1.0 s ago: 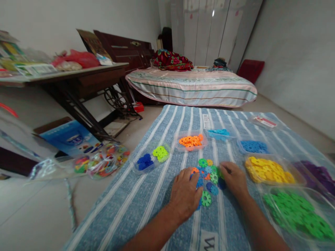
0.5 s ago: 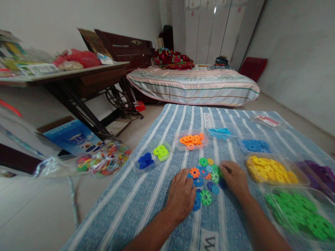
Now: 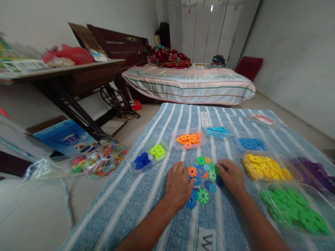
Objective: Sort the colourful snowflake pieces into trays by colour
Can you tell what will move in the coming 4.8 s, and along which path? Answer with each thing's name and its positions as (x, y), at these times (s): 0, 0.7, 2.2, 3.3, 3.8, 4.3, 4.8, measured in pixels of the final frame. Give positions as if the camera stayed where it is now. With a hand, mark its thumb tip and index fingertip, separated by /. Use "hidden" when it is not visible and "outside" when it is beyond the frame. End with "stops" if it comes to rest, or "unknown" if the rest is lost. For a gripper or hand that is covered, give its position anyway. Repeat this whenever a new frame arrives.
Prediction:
orange snowflake piece: (193, 172) (193, 172) (195, 171) (206, 166) (207, 165) (205, 165) hidden
left hand: (192, 180)/(189, 172) (185, 176)/(186, 170) (195, 175)/(192, 178) (197, 183)/(193, 171) (193, 183)/(192, 173) stops
right hand: (219, 166)/(217, 167) (219, 165)/(216, 166) (210, 169)/(207, 165) (211, 166)/(208, 167) (211, 166)/(208, 166) (211, 165)/(207, 166) (208, 148)/(205, 148)

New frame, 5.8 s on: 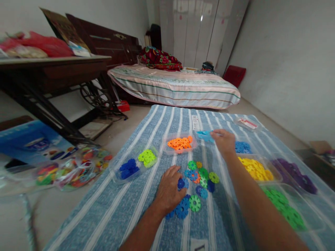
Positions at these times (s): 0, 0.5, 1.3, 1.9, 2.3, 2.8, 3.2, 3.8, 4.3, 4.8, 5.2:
green snowflake piece: (192, 166) (192, 166) (192, 166) (207, 173) hidden hidden hidden hidden hidden hidden hidden
green snowflake piece: (204, 182) (204, 182) (204, 182) (204, 182) (204, 182) (204, 182) (204, 182) (204, 182) (204, 182) (204, 178) (216, 180)
left hand: (182, 190)/(183, 181) (183, 188)/(183, 179) (180, 183)/(183, 172) stops
right hand: (212, 135)/(212, 136) (197, 173)/(196, 169) (195, 169)/(195, 165) (203, 172)/(201, 174) (269, 188)/(268, 188) (207, 183)/(206, 178) (201, 179)/(204, 174) (211, 169)/(210, 169) (277, 190)/(276, 190) (205, 182)/(204, 178) (210, 178)/(209, 181)

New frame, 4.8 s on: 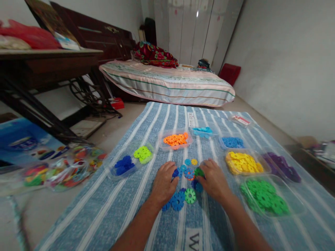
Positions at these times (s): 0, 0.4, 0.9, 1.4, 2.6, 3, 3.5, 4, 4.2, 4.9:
green snowflake piece: (199, 172) (209, 173) hidden hidden hidden hidden hidden hidden hidden hidden
lime snowflake piece: (209, 173) (209, 173) (209, 173) (209, 173) (159, 161) hidden hidden hidden hidden hidden
green snowflake piece: (190, 196) (190, 196) (190, 196) (190, 196) (190, 196) (190, 196) (191, 196) (234, 193) hidden hidden
left hand: (177, 177)/(178, 168) (176, 177)/(178, 167) (177, 179)/(177, 174) (174, 173)/(174, 174) (156, 160)/(158, 156) (141, 147)/(143, 147) (148, 152)/(148, 152) (162, 197)/(163, 186) (165, 206)/(165, 192) (162, 212)/(164, 207)
right hand: (199, 176)/(199, 172) (204, 172)/(204, 175) (261, 185)/(261, 185) (213, 175)/(209, 173) (206, 174)/(203, 175) (209, 186)/(207, 184) (191, 200)/(188, 192) (239, 195)/(240, 192) (277, 197)/(278, 198) (174, 211)/(169, 204)

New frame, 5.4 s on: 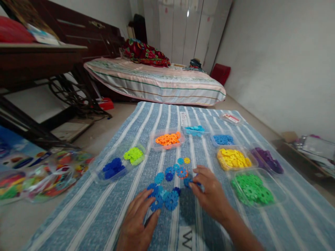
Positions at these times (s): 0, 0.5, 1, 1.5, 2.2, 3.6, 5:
blue snowflake piece: (157, 202) (157, 202) (156, 205) (185, 184) hidden hidden hidden
blue snowflake piece: (171, 201) (171, 201) (171, 201) (171, 201) (173, 200) (184, 217) (184, 217)
small light blue snowflake piece: (160, 178) (160, 178) (160, 178) (160, 178) (160, 178) (185, 154) hidden
left hand: (156, 211)/(155, 199) (155, 211)/(155, 199) (153, 213)/(153, 205) (155, 212)/(153, 204) (157, 206)/(158, 197) (188, 148)/(185, 151) (160, 184)/(159, 181)
right hand: (193, 185)/(191, 186) (214, 153)/(214, 150) (162, 205)/(157, 200) (185, 175)/(186, 179) (173, 205)/(171, 195) (199, 159)/(197, 162) (200, 161)/(197, 164)

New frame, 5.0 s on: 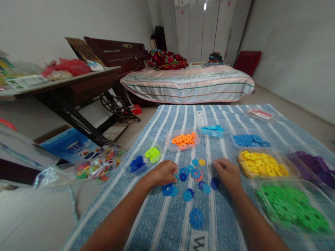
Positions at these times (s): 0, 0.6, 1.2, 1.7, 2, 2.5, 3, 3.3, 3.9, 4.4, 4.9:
small yellow snowflake piece: (202, 162) (202, 162) (203, 161) (216, 152) hidden hidden hidden hidden hidden hidden hidden
left hand: (174, 181)/(173, 178) (212, 122)/(208, 121) (202, 163)/(200, 161) (218, 154)/(216, 154) (230, 151)/(228, 148) (196, 177)/(194, 172) (201, 170)/(199, 169) (234, 140)/(233, 135) (198, 176)/(198, 173) (195, 177)/(197, 177) (171, 141)/(174, 137)

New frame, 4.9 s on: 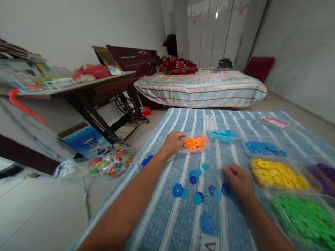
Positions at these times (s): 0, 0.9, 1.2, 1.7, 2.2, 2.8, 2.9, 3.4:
blue snowflake piece: (194, 175) (194, 175) (194, 172) (250, 157) (269, 161) stops
small light blue snowflake piece: (205, 166) (205, 166) (205, 166) (205, 166) (205, 166) (205, 166) (206, 165) (215, 152)
left hand: (183, 142)/(186, 139) (194, 176)/(193, 174) (195, 173)/(194, 172) (244, 154)/(244, 151) (200, 169)/(199, 169) (201, 167)/(203, 166) (202, 166)/(205, 164) (216, 151)/(213, 151)

